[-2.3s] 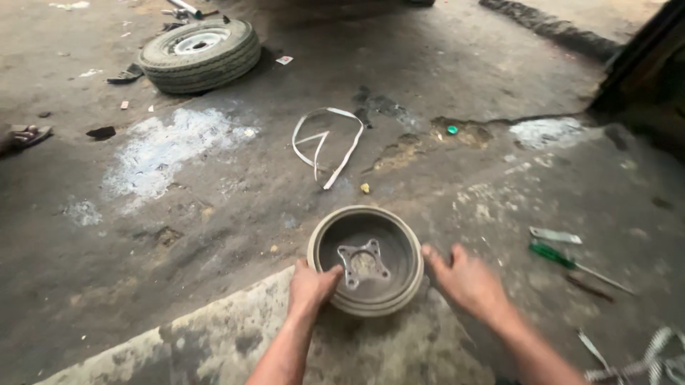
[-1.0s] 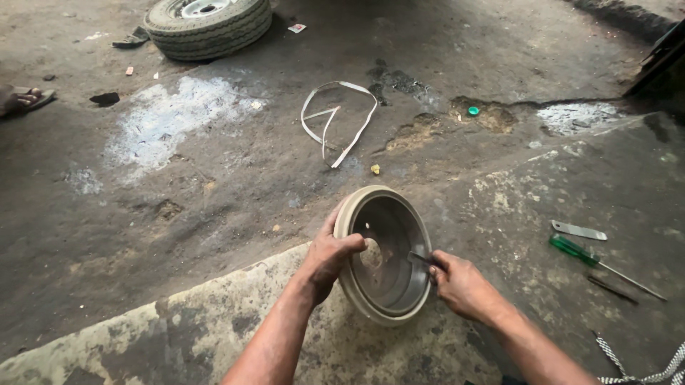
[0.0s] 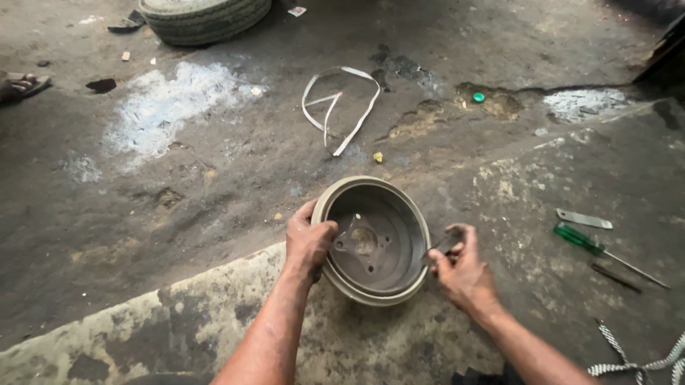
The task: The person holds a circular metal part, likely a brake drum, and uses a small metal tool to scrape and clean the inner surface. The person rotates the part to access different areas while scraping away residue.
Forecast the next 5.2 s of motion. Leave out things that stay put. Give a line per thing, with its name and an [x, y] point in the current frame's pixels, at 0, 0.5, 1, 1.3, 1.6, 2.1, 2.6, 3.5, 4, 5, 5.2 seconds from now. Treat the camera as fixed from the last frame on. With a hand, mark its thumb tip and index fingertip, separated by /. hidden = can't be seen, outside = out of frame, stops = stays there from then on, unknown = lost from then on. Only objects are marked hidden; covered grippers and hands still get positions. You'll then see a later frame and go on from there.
small flat metal scraper: [443, 246] [445, 251] [443, 256] [433, 253] [431, 252] [431, 251] [434, 252] [439, 254] [423, 255] [394, 294] [419, 252]
left hand: [332, 230]/[332, 202] [329, 231]/[327, 204] [330, 232]/[325, 205] [326, 225]/[321, 199] [327, 226]/[319, 198] [326, 226]/[319, 198] [330, 225]/[324, 195] [340, 227]/[337, 193] [344, 228]/[346, 195] stops
right hand: [429, 259]/[444, 237] [428, 263]/[445, 240] [423, 266]/[441, 246] [420, 262]/[440, 242] [417, 261]/[434, 239] [416, 261]/[434, 240] [417, 260]/[434, 239] [441, 248]/[446, 245] [423, 260]/[421, 246] [396, 290]/[394, 281] [414, 258]/[414, 246]

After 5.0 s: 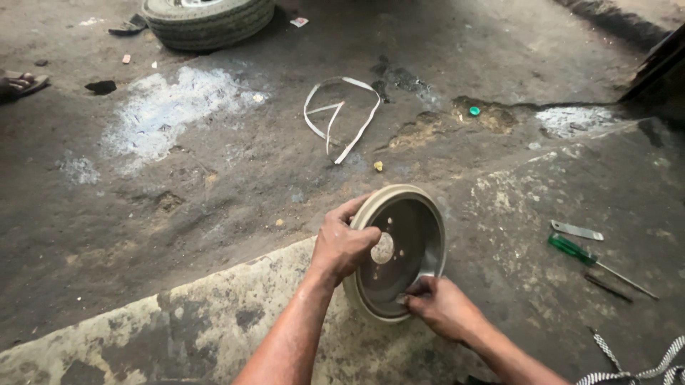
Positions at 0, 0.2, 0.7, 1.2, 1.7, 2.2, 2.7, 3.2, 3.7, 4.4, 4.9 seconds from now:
small flat metal scraper: [412, 296] [438, 255] [432, 255] [418, 267] [424, 257] [427, 245] [415, 277] [419, 272] [422, 246] [422, 243] [411, 277]
left hand: [374, 229]/[373, 193] [372, 230]/[372, 195] [366, 229]/[365, 200] [363, 225]/[360, 197] stops
right hand: [414, 292]/[411, 284] [433, 260]/[432, 248] [441, 262]/[433, 249] [421, 274]/[418, 251] [423, 262]/[421, 250] [427, 249]/[429, 244] [421, 269]/[420, 268] [422, 279]/[420, 263] [422, 247]/[425, 245] [426, 249]/[425, 243] [417, 273]/[417, 269]

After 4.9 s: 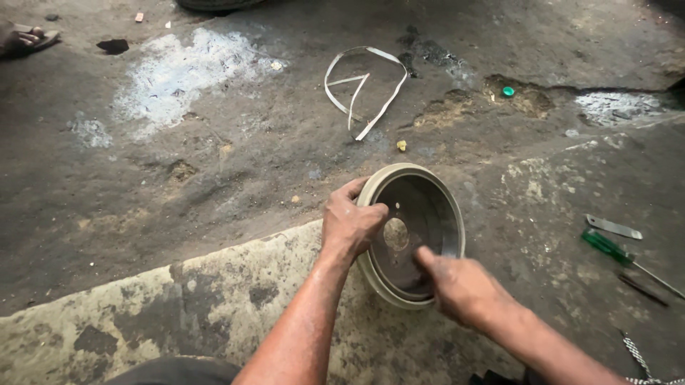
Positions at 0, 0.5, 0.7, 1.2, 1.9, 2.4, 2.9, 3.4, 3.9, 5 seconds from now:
small flat metal scraper: [423, 265] [414, 252] [446, 242] [422, 248] [433, 248] [449, 238] [444, 237] [450, 230] [446, 233] [427, 249]
left hand: [380, 205]/[373, 177] [380, 207]/[376, 178] [381, 207]/[376, 177] [387, 209]/[384, 175] [388, 209]/[388, 176] [381, 210]/[380, 184] [379, 210]/[376, 184] [378, 209]/[374, 184] [376, 209]/[371, 186] [372, 206]/[369, 183]
right hand: [430, 261]/[430, 257] [431, 261]/[416, 237] [436, 244]/[424, 226] [417, 271]/[399, 265] [431, 266]/[404, 247] [452, 240]/[450, 227] [433, 244]/[434, 228] [442, 231]/[447, 226] [441, 240]/[443, 227] [429, 257]/[424, 247]

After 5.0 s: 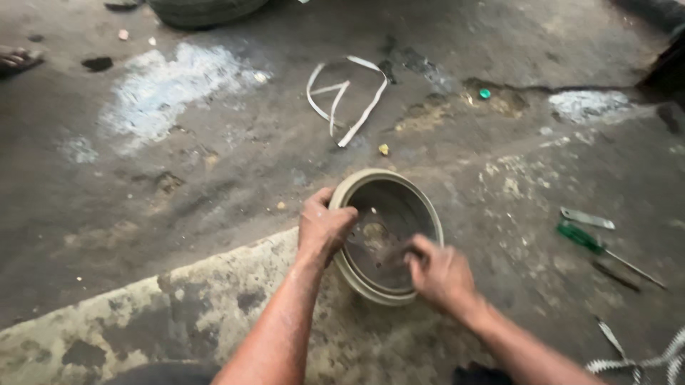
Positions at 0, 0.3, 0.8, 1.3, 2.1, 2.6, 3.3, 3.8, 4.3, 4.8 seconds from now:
small flat metal scraper: [408, 251] [409, 247] [398, 263] [410, 256] [423, 232] [420, 238] [412, 241] [406, 251] [420, 245] [416, 247]

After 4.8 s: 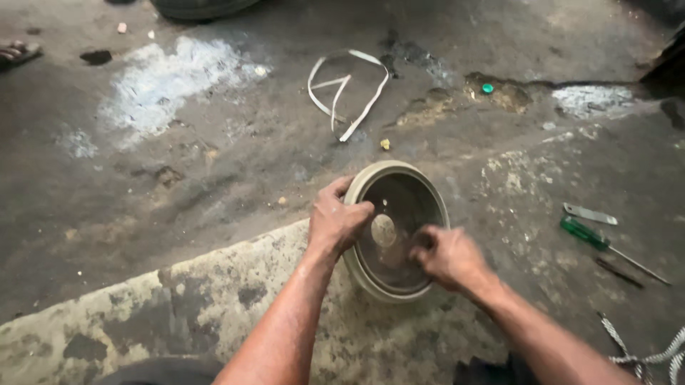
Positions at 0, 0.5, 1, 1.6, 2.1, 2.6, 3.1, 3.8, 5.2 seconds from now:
round metal brake drum: [396, 231] [396, 234] [394, 233] [398, 230] [396, 233] [397, 233] [392, 227] [384, 231] [397, 217]
small flat metal scraper: [422, 242] [402, 269] [430, 227] [422, 239] [438, 220] [455, 272] [461, 254] [423, 276] [419, 239]
left hand: [367, 207]/[362, 178] [366, 206]/[361, 177] [367, 207]/[363, 178] [370, 206]/[366, 177] [369, 206]/[366, 178] [356, 208]/[352, 186] [357, 251]/[338, 241] [358, 211]/[355, 172] [365, 213]/[365, 170]
right hand: [412, 255]/[411, 247] [410, 258]/[405, 257] [424, 239]/[425, 222] [414, 253]/[417, 239] [432, 228]/[430, 215] [446, 318]/[432, 262] [438, 304]/[420, 246] [444, 313]/[414, 261] [422, 251]/[409, 246]

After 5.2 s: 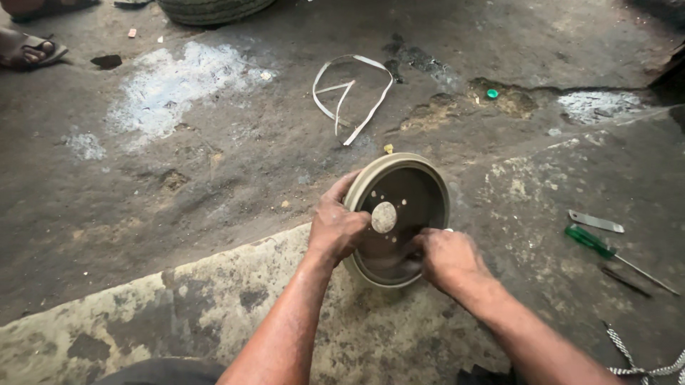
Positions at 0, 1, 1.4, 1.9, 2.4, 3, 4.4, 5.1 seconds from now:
small flat metal scraper: [420, 243] [386, 262] [386, 262] [393, 260] [414, 251] [407, 259] [428, 231] [409, 260]
right hand: [422, 255]/[409, 250] [378, 267]/[378, 260] [374, 266]/[373, 259] [403, 260]/[392, 251] [415, 252]/[413, 243] [406, 262]/[402, 252] [428, 234]/[429, 227] [411, 264]/[408, 254]

